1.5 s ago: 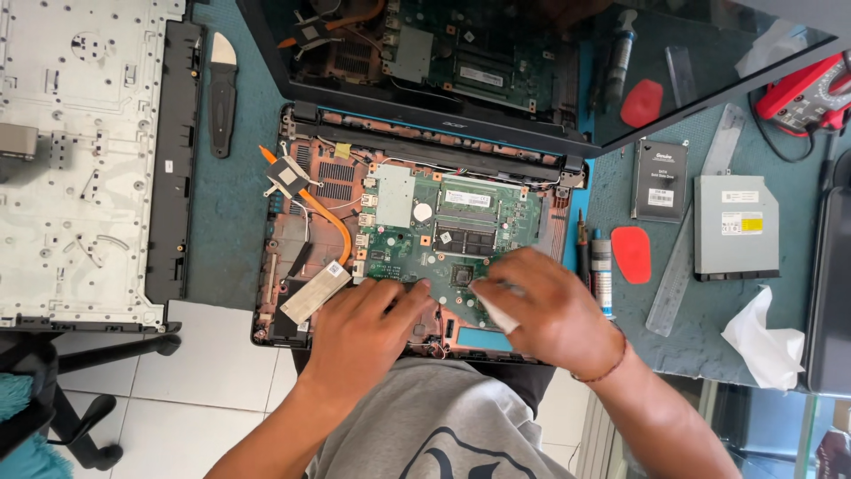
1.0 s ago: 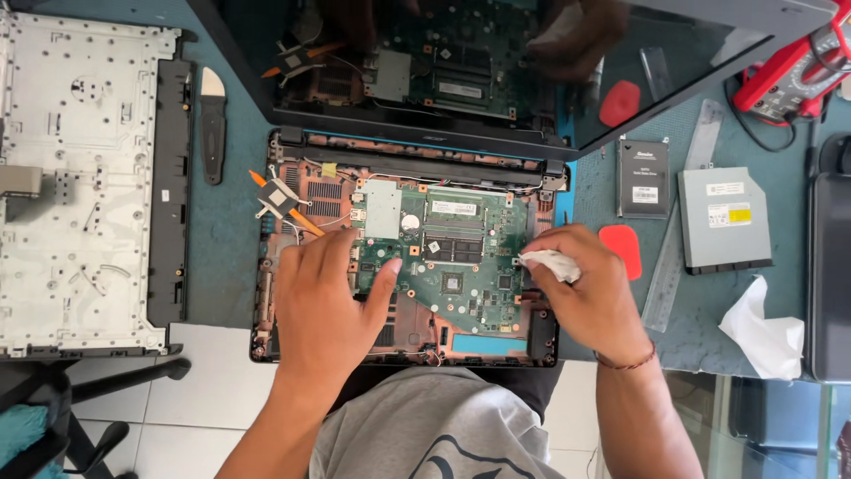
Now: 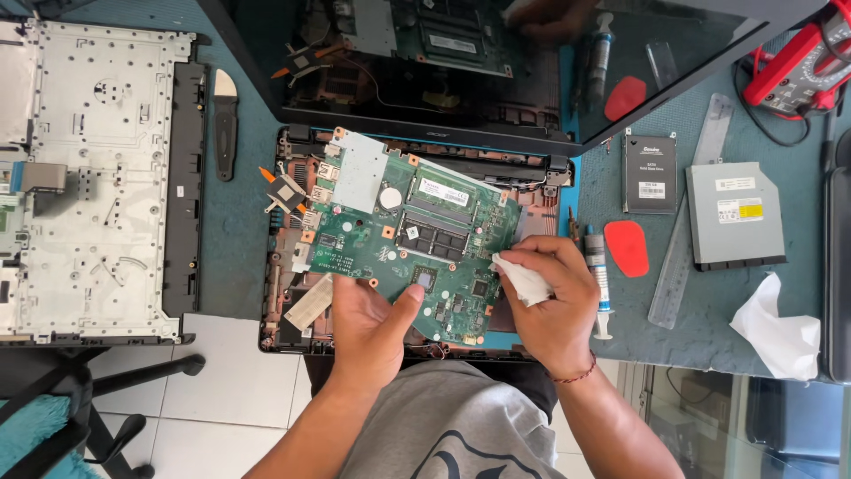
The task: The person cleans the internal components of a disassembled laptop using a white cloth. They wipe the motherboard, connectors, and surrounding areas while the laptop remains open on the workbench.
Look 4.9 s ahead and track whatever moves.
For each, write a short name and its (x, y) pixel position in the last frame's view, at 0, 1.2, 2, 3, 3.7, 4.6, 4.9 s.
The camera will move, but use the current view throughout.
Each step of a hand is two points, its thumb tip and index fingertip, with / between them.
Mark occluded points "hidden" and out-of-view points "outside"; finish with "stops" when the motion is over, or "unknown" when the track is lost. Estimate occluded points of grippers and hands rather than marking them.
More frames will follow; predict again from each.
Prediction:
green laptop motherboard: (414, 237) (450, 257) (444, 249) (445, 256) (448, 259) stops
crumpled white wiping cloth: (524, 281) (486, 333) (472, 338) (478, 339) (481, 342) (521, 336) (517, 337)
left hand: (417, 292)/(384, 252) (447, 326)/(408, 369) (442, 316)/(442, 291) (438, 319)/(426, 280) (440, 322)/(429, 285) stops
right hand: (506, 260)/(502, 252) (487, 301)/(467, 296) (487, 328)/(455, 303) (493, 326)/(458, 314) (488, 336)/(459, 323) (504, 323)/(487, 310) (494, 331)/(487, 317)

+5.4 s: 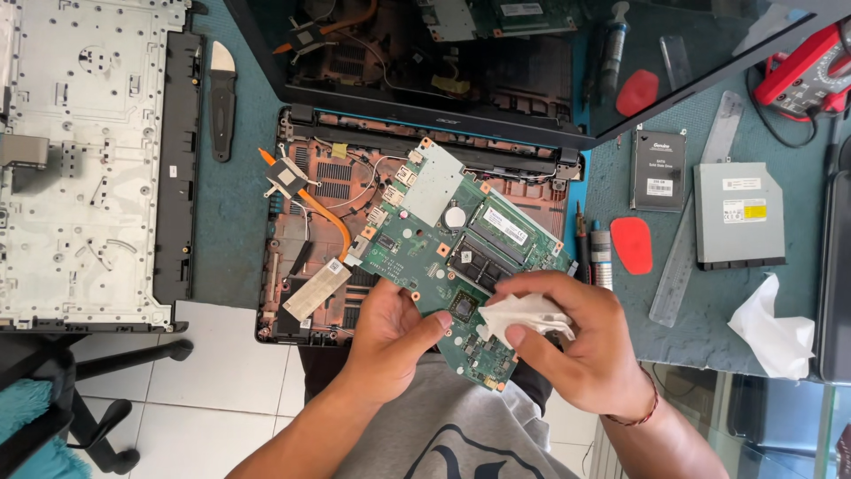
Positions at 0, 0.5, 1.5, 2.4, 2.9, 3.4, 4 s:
crumpled white wiping cloth: (527, 318) (512, 339) (524, 353) (499, 327) (500, 321) (489, 325) (484, 324)
left hand: (447, 316)/(439, 276) (441, 317)/(427, 289) (449, 319)/(444, 287) (451, 325)/(445, 297) (449, 319)/(441, 286) (451, 320)/(448, 294) (451, 321)/(447, 295)
right hand: (511, 326)/(502, 294) (494, 334)/(495, 329) (505, 357)/(530, 365) (501, 332)/(483, 316) (497, 321)/(489, 310) (477, 323)/(479, 319) (490, 328)/(472, 314)

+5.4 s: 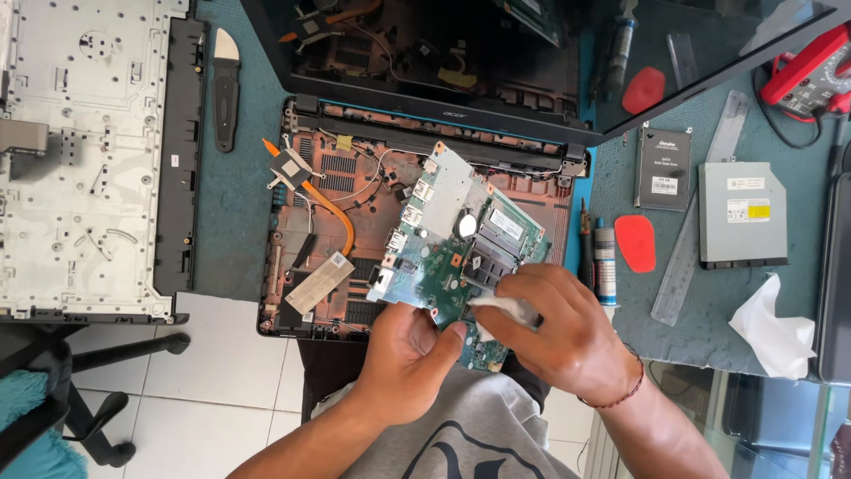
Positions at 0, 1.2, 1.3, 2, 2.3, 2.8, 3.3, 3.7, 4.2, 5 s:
crumpled white wiping cloth: (505, 310) (539, 332) (554, 338) (537, 320) (530, 321) (508, 322) (489, 316) (499, 322) stops
left hand: (461, 324)/(463, 299) (460, 320)/(457, 283) (460, 321)/(455, 287) (457, 314)/(448, 279) (458, 318)/(451, 283) (466, 324)/(472, 291) (464, 328)/(459, 308) (461, 325)/(460, 295) stops
right hand: (498, 312)/(484, 310) (522, 333)/(515, 324) (524, 337)/(539, 331) (526, 325)/(536, 294) (508, 311)/(530, 312) (495, 302)/(495, 303) (491, 329)/(485, 325) (485, 334)/(480, 322) (493, 333)/(488, 322) (486, 340)/(472, 321)

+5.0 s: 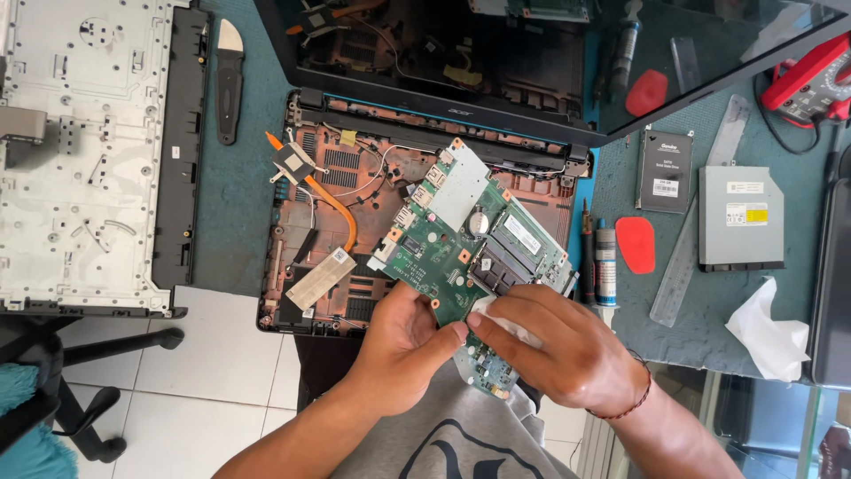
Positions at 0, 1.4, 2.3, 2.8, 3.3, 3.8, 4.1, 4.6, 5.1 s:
green laptop motherboard: (479, 261) (494, 270) (494, 269) (487, 261) (475, 252) (468, 247) (470, 248) stops
crumpled white wiping cloth: (503, 322) (510, 327) (514, 325) (526, 318) (559, 329) (559, 337) (560, 341) (526, 336) (516, 340)
left hand: (462, 325)/(459, 296) (469, 335)/(474, 296) (470, 333)/(474, 294) (467, 326)/(469, 289) (462, 321)/(457, 277) (455, 314)/(450, 273) (455, 316)/(449, 280) (458, 323)/(452, 290) (465, 321)/(464, 280)
right hand: (491, 336)/(477, 318) (493, 342)/(493, 334) (493, 339)/(495, 332) (501, 331)/(506, 324) (546, 317)/(538, 305) (539, 325)/(573, 342) (509, 349)/(537, 337) (521, 326)/(509, 320) (506, 336)/(495, 321)

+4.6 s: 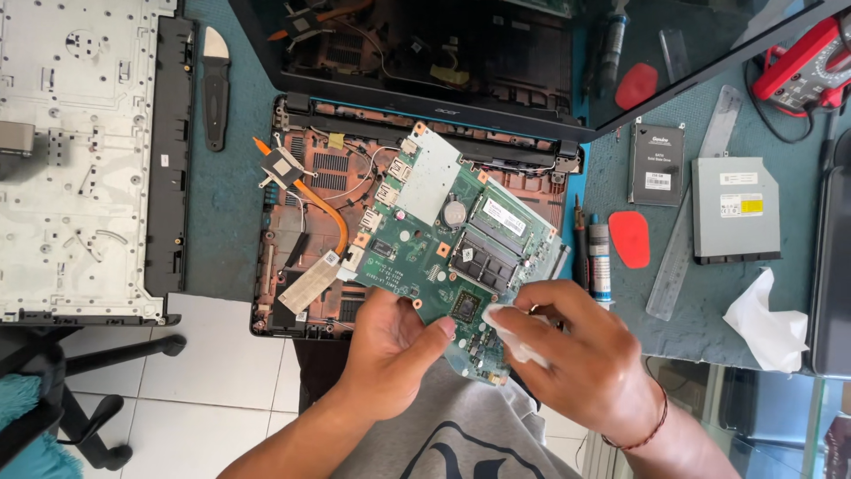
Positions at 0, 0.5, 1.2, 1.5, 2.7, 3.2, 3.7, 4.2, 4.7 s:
green laptop motherboard: (459, 250) (461, 250) (459, 249) (460, 251) (444, 247) (441, 251) stops
crumpled white wiping cloth: (515, 334) (504, 338) (502, 329) stops
left hand: (448, 322)/(441, 289) (454, 320)/(452, 279) (449, 318)/(448, 281) (448, 319)/(449, 285) (451, 317)/(427, 264) (450, 315)/(421, 247) (452, 314)/(436, 259) (453, 316)/(432, 253) (455, 325)/(405, 359)
right hand: (510, 323)/(497, 318) (493, 334)/(483, 319) (490, 323)/(482, 315) (488, 324)/(484, 312) (491, 321)/(470, 305) (487, 328)/(465, 313) (505, 325)/(472, 313) (508, 318)/(471, 304) (489, 314)/(471, 301)

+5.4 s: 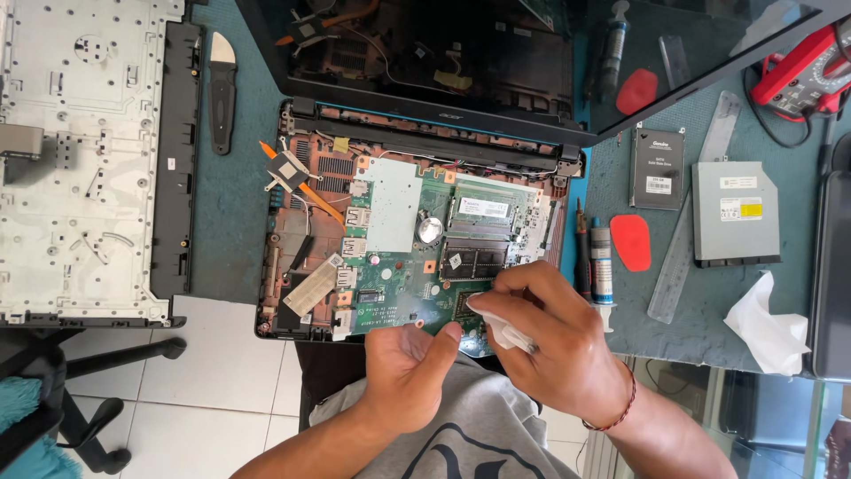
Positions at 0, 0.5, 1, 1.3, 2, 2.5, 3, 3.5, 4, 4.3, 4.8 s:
green laptop motherboard: (444, 258) (442, 257) (424, 241) (408, 231) (456, 231) (473, 241) (460, 238) (464, 244) (456, 248) (452, 247) (447, 233)
crumpled white wiping cloth: (507, 330) (511, 327) (515, 317) (556, 327) (500, 334) (505, 349) (494, 339) (504, 346) (559, 358) (535, 328) (518, 298)
left hand: (455, 328)/(423, 356) (455, 325)/(409, 357) (432, 309)/(402, 272) (411, 292)/(382, 257) (448, 306)/(455, 264) (480, 346)/(473, 304) (470, 325)/(465, 310) (481, 335)/(478, 317) (457, 326)/(457, 299) (449, 323)/(402, 280) (445, 291)/(307, 252)
right hand: (493, 310)/(476, 300) (501, 309)/(480, 299) (507, 317)/(500, 293) (559, 308)/(571, 288) (492, 323)/(505, 312) (511, 330)/(511, 320) (505, 339)/(504, 305) (495, 349)/(525, 345) (540, 350)/(556, 342) (517, 334)/(530, 309) (500, 297)/(518, 251)

